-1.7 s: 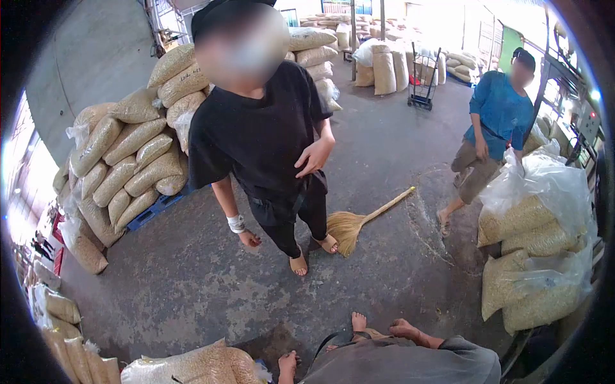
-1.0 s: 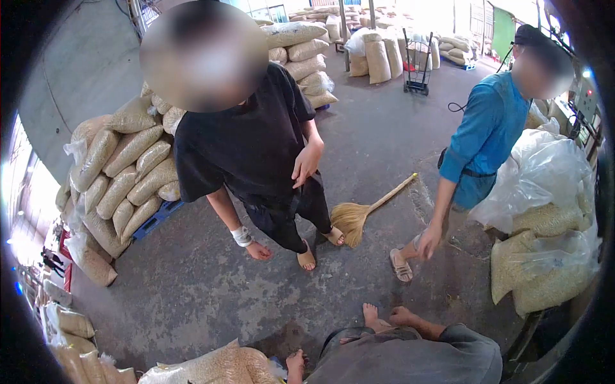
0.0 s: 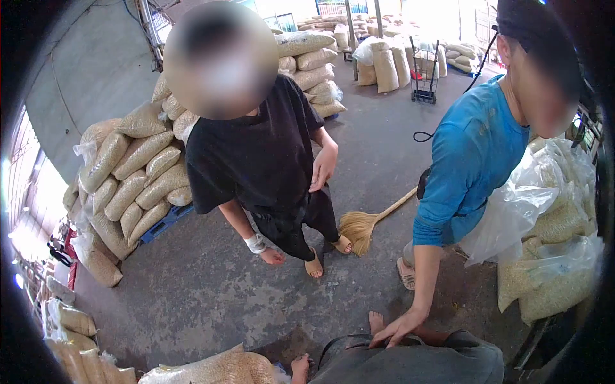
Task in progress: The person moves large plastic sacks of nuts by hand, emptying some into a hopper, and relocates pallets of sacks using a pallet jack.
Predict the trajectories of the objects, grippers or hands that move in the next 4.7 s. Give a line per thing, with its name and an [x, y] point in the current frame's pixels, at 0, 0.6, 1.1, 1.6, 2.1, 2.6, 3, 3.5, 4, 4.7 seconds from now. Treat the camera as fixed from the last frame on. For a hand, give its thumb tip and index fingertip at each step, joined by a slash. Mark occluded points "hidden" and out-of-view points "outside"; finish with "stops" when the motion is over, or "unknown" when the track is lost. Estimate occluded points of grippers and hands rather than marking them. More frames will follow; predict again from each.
left hand: [306, 353]/[308, 356] [304, 358]/[307, 361] [306, 362]/[309, 365] [313, 355]/[315, 360] [315, 349]/[313, 353] [310, 347]/[311, 351] [309, 349]/[310, 354] [312, 350]/[313, 352] [313, 351]/[315, 355] [317, 347]/[317, 352]
right hand: [388, 349]/[370, 350] [380, 356]/[366, 356] [392, 332]/[393, 330] [403, 334]/[404, 333] [404, 333]/[406, 333] [399, 333]/[400, 334] [397, 337]/[396, 333] [398, 332]/[401, 332] [401, 334]/[403, 334] [403, 335]/[404, 335]

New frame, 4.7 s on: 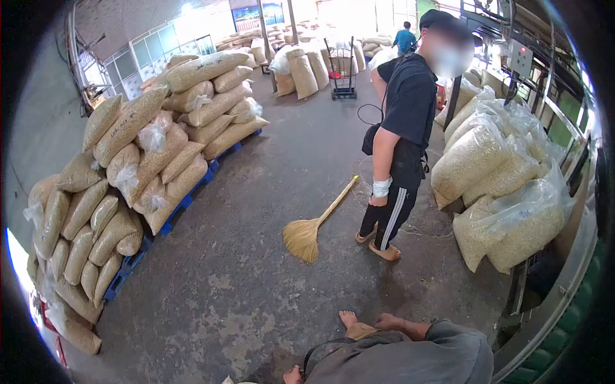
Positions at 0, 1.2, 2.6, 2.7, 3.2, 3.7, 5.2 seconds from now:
left hand: [297, 361]/[300, 366] [307, 351]/[307, 355] [400, 268]/[393, 273] [401, 268]/[394, 273] [414, 228]/[409, 234] [397, 232]/[392, 238] [378, 258]/[371, 260]
right hand: [376, 327]/[377, 326] [395, 333]/[395, 331] [454, 329]/[452, 329] [452, 322]/[451, 322] [452, 282]/[452, 283] [448, 283]/[450, 284] [439, 318]/[438, 319]

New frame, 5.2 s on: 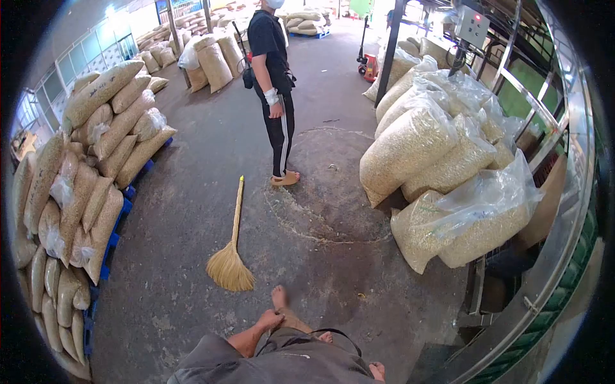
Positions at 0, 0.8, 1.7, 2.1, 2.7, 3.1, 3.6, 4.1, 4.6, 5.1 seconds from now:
straw broom: [233, 245] [233, 245] [233, 245] [240, 244] [226, 266] [237, 273] [249, 322] outside hidden hidden
left hand: [283, 317]/[279, 316] [221, 249]/[221, 250] [236, 238]/[231, 240] [236, 243]/[232, 242] [220, 255]/[215, 255] [234, 261]/[221, 262] [316, 340]/[314, 347] [355, 370]/[357, 372] outside outside
right hand: [370, 364]/[371, 363] [298, 251]/[299, 251] [277, 229]/[277, 224] [276, 228]/[276, 224] [233, 202]/[217, 197] [245, 194]/[237, 198] [249, 266]/[243, 261] [268, 377]/[262, 377] unknown

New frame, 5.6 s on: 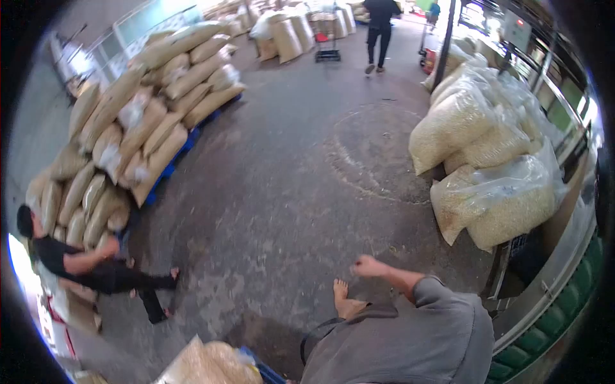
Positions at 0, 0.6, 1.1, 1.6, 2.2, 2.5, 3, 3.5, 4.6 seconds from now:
two-wheeled hand truck: [326, 40] [326, 40] [326, 40] [326, 40] [326, 40] [326, 40] [326, 40] [326, 40] [324, 27]
left hand: [272, 354]/[276, 355] [298, 241]/[297, 246] [330, 148]/[329, 154] [351, 97]/[351, 101] [349, 79]/[349, 83] [344, 60]/[345, 64] [345, 54]/[345, 57] [331, 39]/[332, 41] [312, 21]/[310, 22]
right hand: [352, 268]/[357, 266] [395, 207]/[397, 212] [411, 157]/[411, 161] [414, 110]/[414, 114] [395, 72]/[396, 74] [389, 67]/[390, 69] [380, 43]/[381, 45] [352, 21]/[352, 22] [331, 1]/[331, 1]

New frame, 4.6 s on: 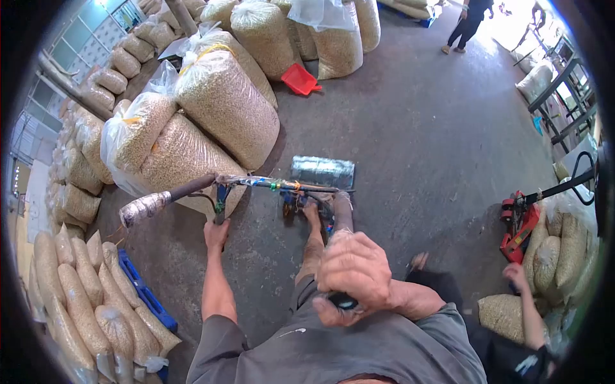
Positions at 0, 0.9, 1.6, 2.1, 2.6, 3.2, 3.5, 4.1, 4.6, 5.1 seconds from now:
two-wheeled hand truck: [293, 192] [321, 100] [324, 61] [347, 70] stops
red pallet jack loaded with sacks: [519, 226] [519, 226] [519, 226] [519, 226] [519, 226] [519, 226] [519, 226] [519, 226] [519, 226] [589, 177]
left hand: [227, 219]/[223, 224] [267, 104]/[264, 110] [306, 60]/[302, 65] [365, 50]/[359, 54] [351, 54]/[345, 56] [390, 122]/[384, 120] [436, 158]/[431, 156] [519, 166]/[517, 165] [553, 180]/[551, 180] [581, 163]/[582, 161]
right hand: [322, 288]/[329, 281] [372, 13]/[371, 16] outside [375, 11]/[388, 7] [368, 153]/[370, 160] [421, 208]/[421, 214] [470, 225]/[470, 230] [498, 237]/[494, 243] [539, 230]/[537, 234] [597, 183]/[599, 189]

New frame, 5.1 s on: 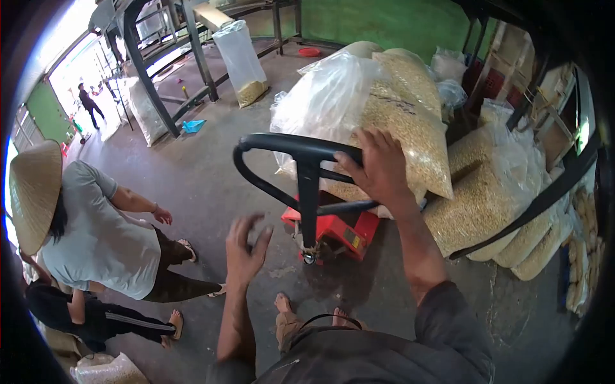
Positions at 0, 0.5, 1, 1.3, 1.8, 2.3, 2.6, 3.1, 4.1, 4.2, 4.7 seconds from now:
red pallet jack loaded with sacks: [325, 230] [248, 177] [252, 246] [266, 292] [245, 281] [277, 344] [268, 356] [272, 354] [236, 335] [235, 331] [282, 315]
left hand: [267, 230]/[259, 218] [271, 124]/[261, 126] [232, 205]/[232, 199] [207, 349]/[206, 333] [216, 379]/[215, 375] [216, 381]/[212, 376] [207, 376]/[202, 372] [205, 368]/[202, 363] [194, 351]/[195, 349] [189, 334]/[191, 332] [200, 204]/[211, 198]
right hand: [348, 158]/[366, 141] [362, 132]/[371, 140] [340, 232]/[355, 236] [290, 382]/[313, 375] outside outside outside [254, 374]/[270, 376] outside [229, 381]/outside [260, 293]/[286, 283]

